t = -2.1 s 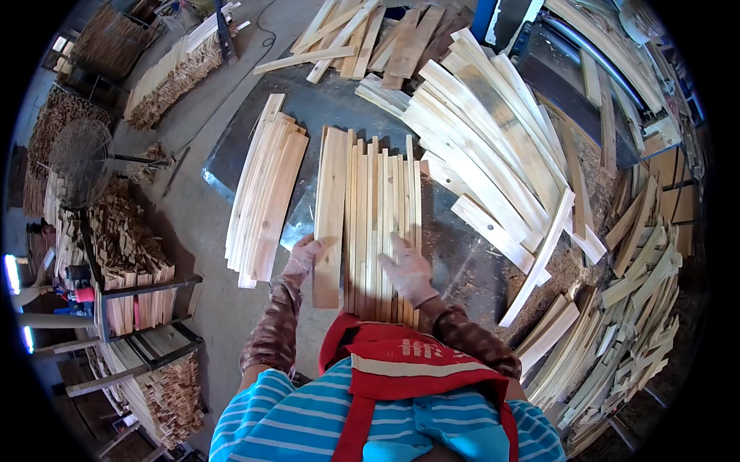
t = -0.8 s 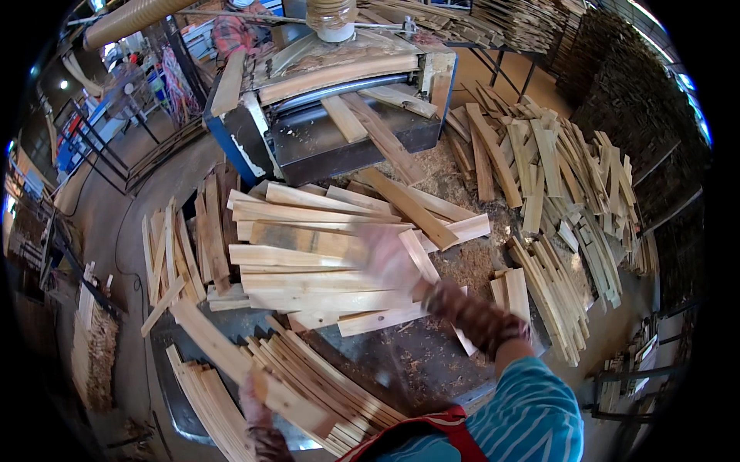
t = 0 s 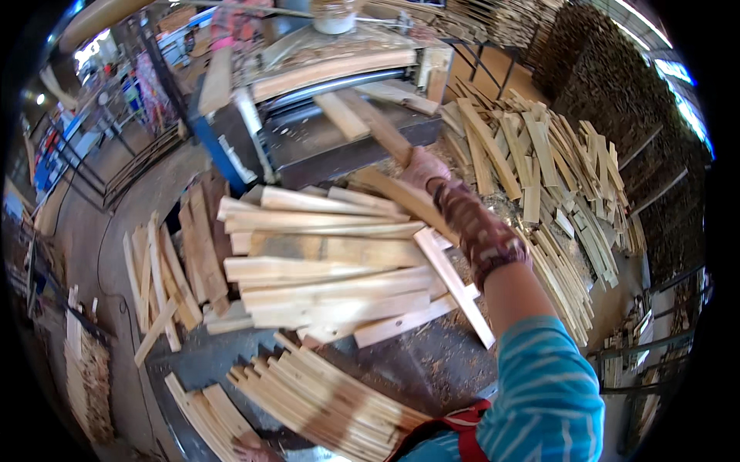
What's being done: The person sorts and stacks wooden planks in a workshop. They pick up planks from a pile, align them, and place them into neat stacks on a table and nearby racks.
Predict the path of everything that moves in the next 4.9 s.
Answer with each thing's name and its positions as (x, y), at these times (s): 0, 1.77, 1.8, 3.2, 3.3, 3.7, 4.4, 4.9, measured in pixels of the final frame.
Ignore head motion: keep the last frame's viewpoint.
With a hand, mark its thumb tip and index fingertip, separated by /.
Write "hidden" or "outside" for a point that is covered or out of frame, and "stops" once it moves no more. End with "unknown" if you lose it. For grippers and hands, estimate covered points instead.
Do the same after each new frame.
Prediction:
brown knotted plank: (380, 128) (359, 132) (352, 131) (373, 144) (375, 143) (384, 138) (398, 140) (381, 147)
pale plank with bold grain: hidden (384, 112) (384, 112) (391, 127) (389, 125) (389, 120) (402, 120) (385, 124)
light brown plank: (399, 97) (399, 97) (399, 97) (399, 97) (397, 95) (384, 98) (380, 106) (386, 107)
left hand: (265, 437)/(235, 439) (269, 361)/(242, 347) (282, 347)/(255, 329) (376, 158)/(392, 152) (387, 158)/(398, 153) (388, 157)/(406, 153) (385, 157)/(404, 151) (391, 170)/(408, 164)
right hand: (403, 173)/(414, 158) (395, 168)/(408, 155) (392, 168)/(406, 154) (414, 130)/(422, 136) (417, 106)/(425, 106) (399, 103)/(413, 100) (393, 118)/(408, 116) (401, 123)/(419, 119)

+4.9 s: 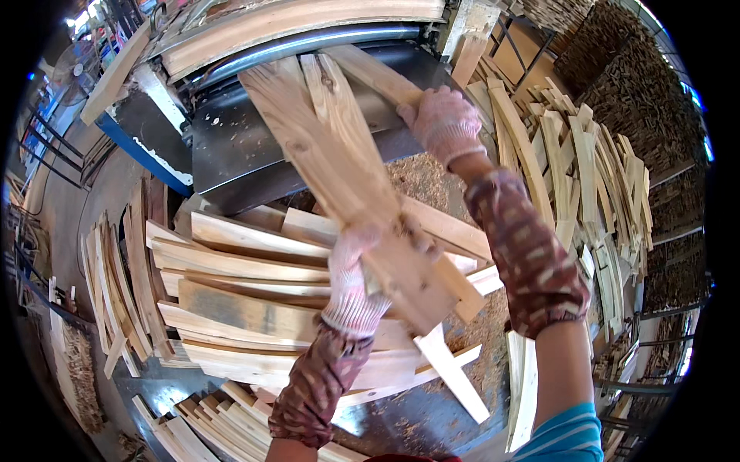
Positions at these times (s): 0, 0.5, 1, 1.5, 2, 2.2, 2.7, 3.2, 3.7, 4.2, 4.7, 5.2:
brown knotted plank: (343, 202) (315, 291) (301, 378) (309, 373) (311, 399) (316, 412) (288, 425) (135, 333) (147, 269) (136, 285) stops
pale plank with bold grain: (354, 156) (353, 253) (323, 361) (320, 366) hidden hidden hidden hidden hidden hidden hidden hidden
light brown plank: (382, 81) (391, 100) (386, 145) (473, 299) (323, 414) (334, 454) (307, 459) hidden hidden hidden hidden hidden
wide honey-coloured plank: (290, 79) (290, 79) (290, 79) (290, 79) (290, 79) (290, 79) (290, 79) (290, 79) (302, 126) (338, 202) (272, 270) (272, 275)
tan plank with dark marks: hidden hidden (340, 73) (340, 73) (340, 73) (340, 73) (340, 73) (340, 73) (340, 73) (340, 73) (355, 123) (421, 153)
left hand: (370, 226)/(406, 202) (373, 377)/(382, 341) (337, 423)/(341, 398) (343, 406)/(336, 382) (321, 414)/(334, 398) (322, 424)/(336, 405) (322, 444)/(340, 427) (169, 364)/(162, 350) (150, 298)/(144, 283) (225, 270)/(213, 237) (280, 290)/(304, 280) (283, 299)/(295, 289)
right hand: (402, 110)/(432, 106) (418, 165)/(438, 143) (415, 242)/(443, 212) (476, 385)/(495, 344) (371, 432)/(381, 401) (377, 441)/(365, 420) outside/(371, 455) (377, 394)/(386, 372) (316, 211)/(344, 158) (375, 317)/(392, 253) (404, 198)/(415, 147) (501, 238)/(488, 187)

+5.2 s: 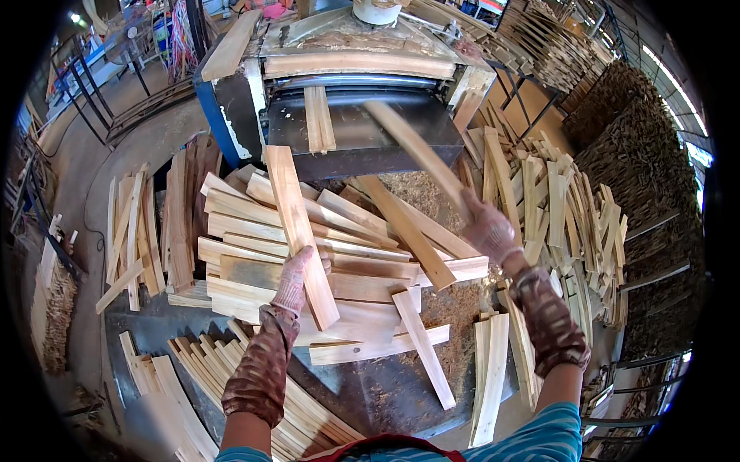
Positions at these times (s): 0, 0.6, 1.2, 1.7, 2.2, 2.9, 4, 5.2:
tan plank with dark marks: (423, 159) (426, 111) (441, 119) (436, 127) (433, 171) (432, 144) (424, 136) (433, 156)
left hand: (309, 248)/(317, 248) (304, 251)/(313, 254) (299, 248)/(308, 254) (268, 251)/(295, 244) (274, 248)/(303, 246) (281, 247)/(315, 246) (290, 243)/(320, 243) (288, 241)/(319, 240)
right hand: (470, 226)/(465, 192) (506, 145)/(488, 129) (503, 164)/(492, 143) (512, 169)/(494, 146) (508, 228)/(504, 202) (446, 184)/(457, 161) (438, 167)/(446, 158) (445, 192)/(465, 168)

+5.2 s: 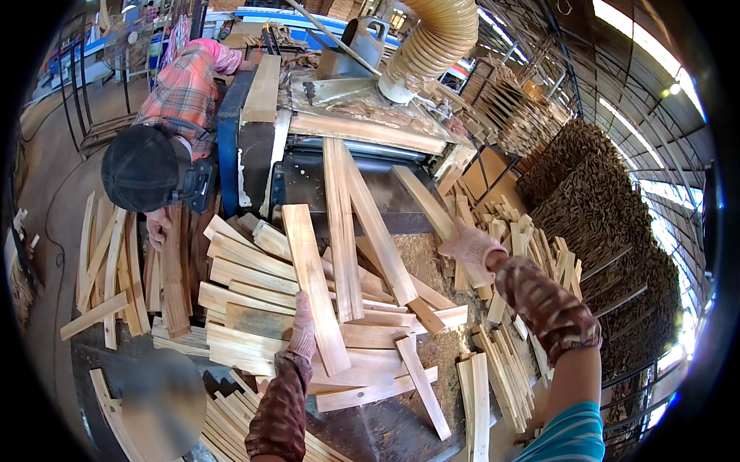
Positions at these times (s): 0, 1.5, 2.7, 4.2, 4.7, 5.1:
wide honey-coloured plank: (314, 290) (320, 394) outside stops
tan plank with dark marks: (443, 224) (399, 365) (350, 423) (303, 437) outside outside
left hand: (301, 293)/(323, 294) (316, 398)/(316, 391) outside/(234, 457) outside/(293, 454) outside/(304, 442) outside/(302, 447)
right hand: (444, 253)/(458, 233) (426, 396)/(394, 404) outside/(393, 446) outside/(323, 457) outside outside

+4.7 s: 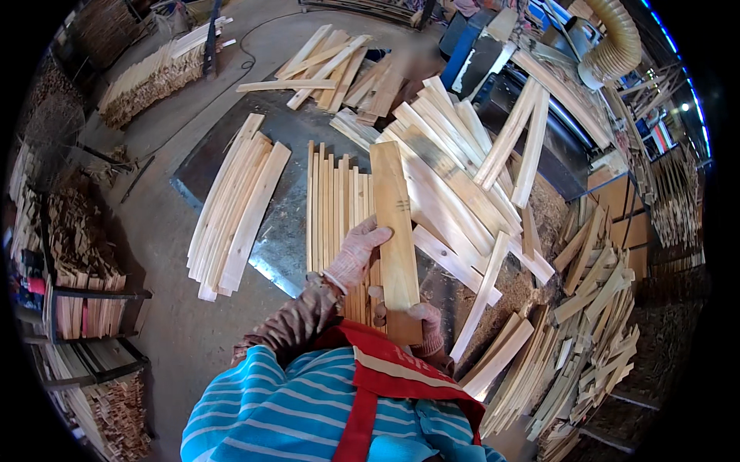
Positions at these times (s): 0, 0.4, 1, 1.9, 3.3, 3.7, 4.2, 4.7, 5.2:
tan plank with dark marks: (395, 240) (392, 238) (397, 255) (404, 261) hidden hidden hidden hidden hidden
thin curved metal hand tool: hidden hidden hidden hidden hidden (488, 110) (565, 204) (567, 145) (555, 143)
left hand: (390, 229)/(393, 215) (385, 233)/(388, 219) (309, 218)/(301, 205) (217, 231)/(206, 228) (441, 69)/(439, 79) (487, 130)/(488, 131) (539, 183)/(552, 170) (447, 151)/(447, 134) (450, 151)/(447, 135)
right hand: (416, 310)/(386, 283) (413, 315)/(384, 291) (390, 293)/(395, 281) (390, 303)/(399, 295) (442, 297)/(444, 285) (519, 238)/(529, 221) (564, 216)/(567, 208) (560, 150)/(557, 152) (548, 135)/(548, 140)

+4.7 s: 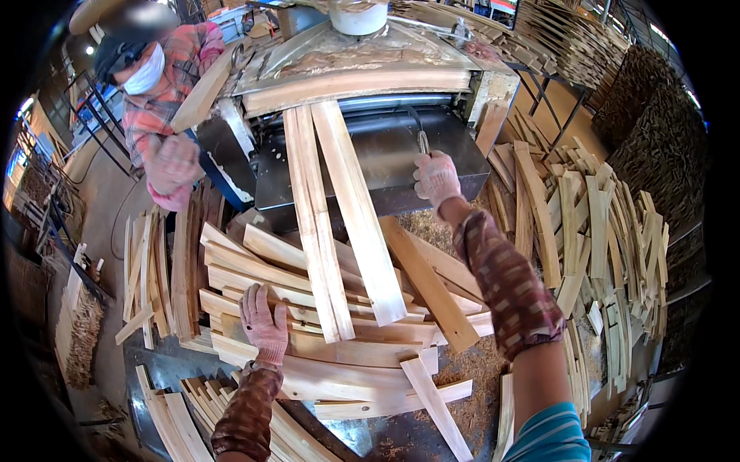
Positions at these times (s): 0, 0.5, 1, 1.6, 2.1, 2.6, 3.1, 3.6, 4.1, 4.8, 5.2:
thin curved metal hand tool: (422, 139) (401, 160) (415, 142) (423, 121) (425, 122) (464, 110) (419, 132) (421, 130) (424, 128) (342, 151) (466, 253)
right hand: (418, 156)/(416, 164) (383, 158)/(388, 165) (432, 158)/(434, 155) (433, 135)/(445, 129) (429, 131)/(441, 125) (464, 121)/(476, 115) (418, 133)/(421, 145) (364, 185)/(367, 198) (413, 132)/(415, 143) (345, 155)/(347, 166) (465, 262)/(467, 258)

